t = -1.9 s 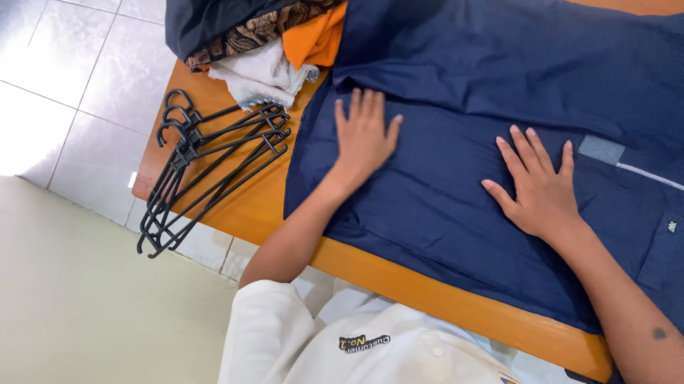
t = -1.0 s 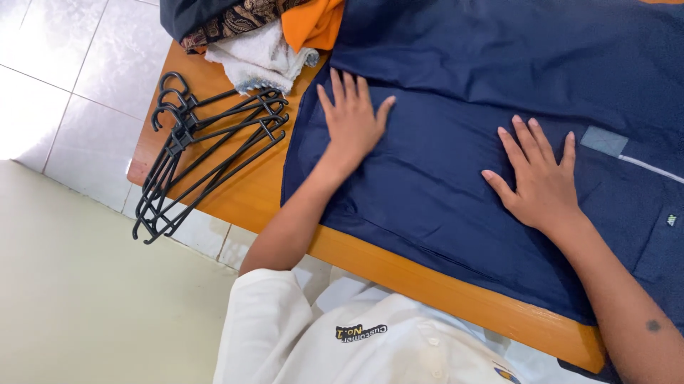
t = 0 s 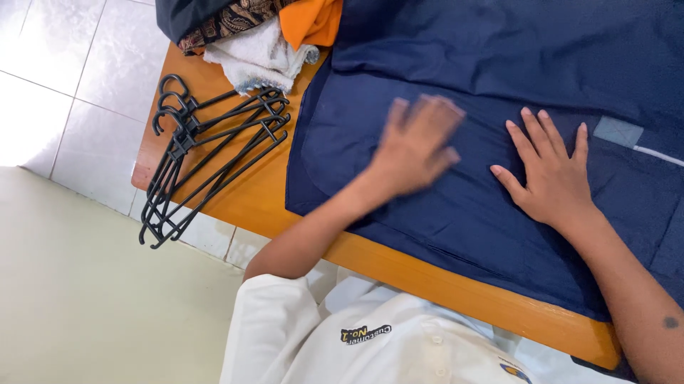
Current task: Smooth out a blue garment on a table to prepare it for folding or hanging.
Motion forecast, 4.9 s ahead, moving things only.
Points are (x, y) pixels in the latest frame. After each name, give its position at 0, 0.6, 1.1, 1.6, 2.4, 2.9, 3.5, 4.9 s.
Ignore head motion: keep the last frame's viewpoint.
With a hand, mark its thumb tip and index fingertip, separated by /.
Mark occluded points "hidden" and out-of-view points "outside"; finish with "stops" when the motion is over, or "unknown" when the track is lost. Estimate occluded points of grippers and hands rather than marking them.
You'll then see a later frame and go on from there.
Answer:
navy blue shirt: (522, 121) (528, 120) (529, 120) (524, 118) (544, 128) (539, 128) (548, 141) (557, 150)
left hand: (454, 155)/(461, 115) (417, 121)/(392, 74) (427, 133)/(421, 85) (461, 189)/(478, 148) (444, 164)/(461, 123) stops
right hand: (495, 170)/(510, 124) (497, 172)/(512, 126) (497, 174)/(513, 126) (496, 175)/(512, 128) (445, 213)/(449, 166) (454, 207)/(467, 157) (666, 229)/outside outside

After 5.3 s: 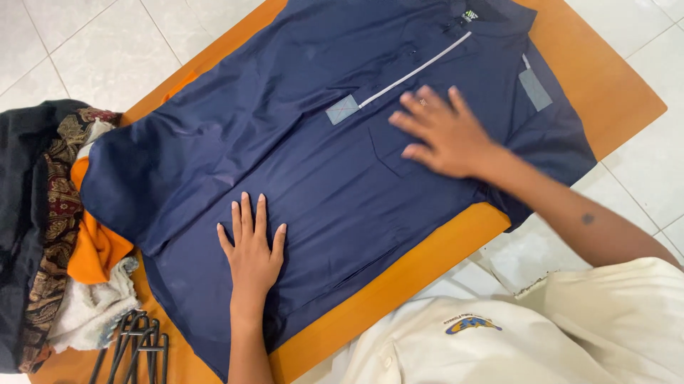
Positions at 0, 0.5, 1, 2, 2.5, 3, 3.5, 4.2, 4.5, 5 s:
navy blue shirt: (321, 144) (322, 143) (323, 142) (312, 145) (300, 153) (286, 153) stops
left hand: (282, 226)/(261, 197) (283, 223)/(262, 195) (282, 226)/(262, 197) (278, 226)/(255, 196) (294, 234)/(259, 204) (217, 235)/(182, 225) (301, 230)/(279, 200) (307, 230)/(283, 200) (209, 228)/(179, 222) (280, 223)/(257, 195)
right hand: (406, 152)/(393, 116) (347, 185)/(340, 147) (417, 92)/(435, 56) (334, 233)/(302, 202) (322, 201)/(295, 171) (315, 208)/(287, 183) (320, 205)/(293, 180) stops

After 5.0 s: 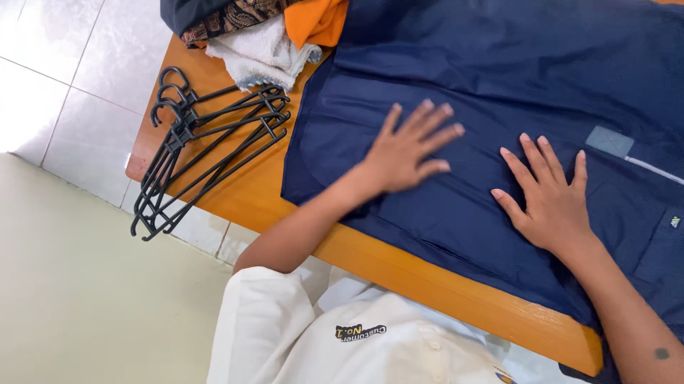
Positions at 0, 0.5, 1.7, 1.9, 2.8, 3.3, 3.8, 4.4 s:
navy blue shirt: (534, 128) (537, 131) (534, 130) (537, 131) (535, 135) (542, 136) stops
left hand: (449, 167)/(462, 127) (460, 197)/(480, 156) (397, 105)/(368, 74) (454, 180)/(469, 137) (448, 190)/(461, 143) (447, 187)/(462, 144) (445, 187)/(460, 143) (445, 195)/(460, 146)
right hand: (497, 193)/(504, 152) (496, 196)/(505, 154) (493, 197)/(502, 156) (496, 196)/(505, 156) (467, 216)/(469, 172) (474, 214)/(481, 168) (479, 213)/(489, 168) (501, 203)/(521, 157)

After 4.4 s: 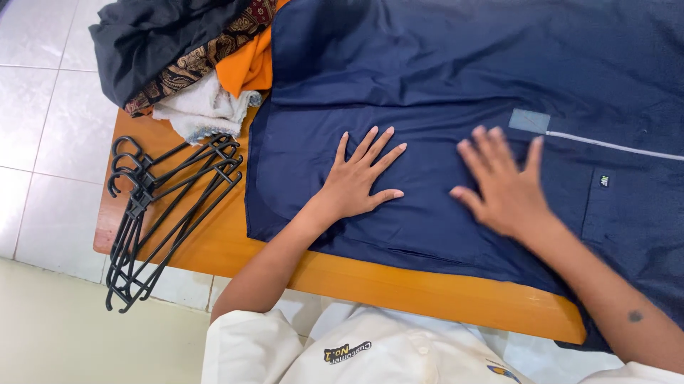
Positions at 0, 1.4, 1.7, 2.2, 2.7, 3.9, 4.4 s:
left hand: (403, 194)/(405, 146) (400, 194)/(401, 145) (385, 163)/(372, 119) (403, 170)/(404, 130) (419, 186)/(423, 146) (383, 140)/(365, 104) (355, 127)/(336, 96)
right hand: (454, 190)/(461, 144) (421, 220)/(414, 174) (445, 186)/(443, 149) (441, 196)/(442, 154) stops

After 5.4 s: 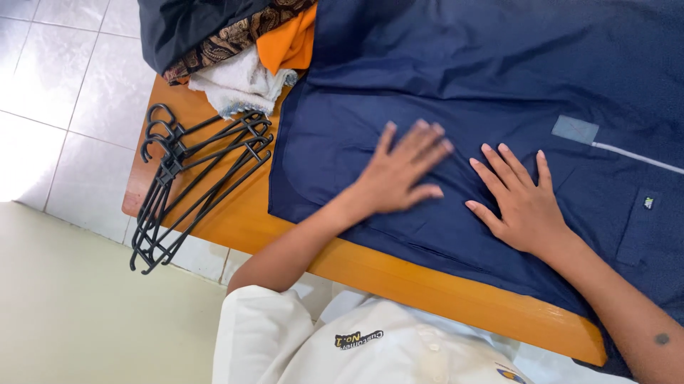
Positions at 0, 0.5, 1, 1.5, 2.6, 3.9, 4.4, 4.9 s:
navy blue shirt: (510, 126) (502, 128) (514, 128) (520, 126) (538, 134) (535, 132) (535, 133) (527, 133)
left hand: (442, 193)/(450, 144) (367, 116)/(339, 89) (438, 207)/(440, 143) (431, 204)/(439, 147) (532, 215)/(573, 181) stops
right hand: (470, 205)/(473, 161) (463, 204)/(467, 163) (451, 210)/(449, 166) (442, 208)/(444, 165) (682, 222)/outside (558, 215)/(599, 172) (635, 211)/outside outside

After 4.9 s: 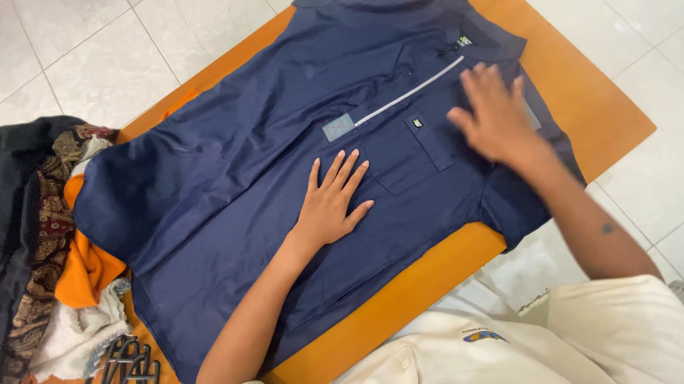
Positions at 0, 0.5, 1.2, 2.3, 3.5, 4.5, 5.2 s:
navy blue shirt: (318, 160) (320, 159) (321, 158) (319, 156) (310, 155) (299, 157) (292, 161)
left hand: (372, 202)/(368, 162) (374, 199)/(368, 161) (378, 202)/(354, 151) (375, 196)/(351, 150) (371, 197)/(343, 149) (273, 224)/(229, 202) (242, 245)/(197, 231)
right hand: (451, 112)/(465, 74) (422, 116)/(426, 81) (421, 114)/(439, 80) (453, 93)/(466, 58) (350, 186)/(336, 141) stops

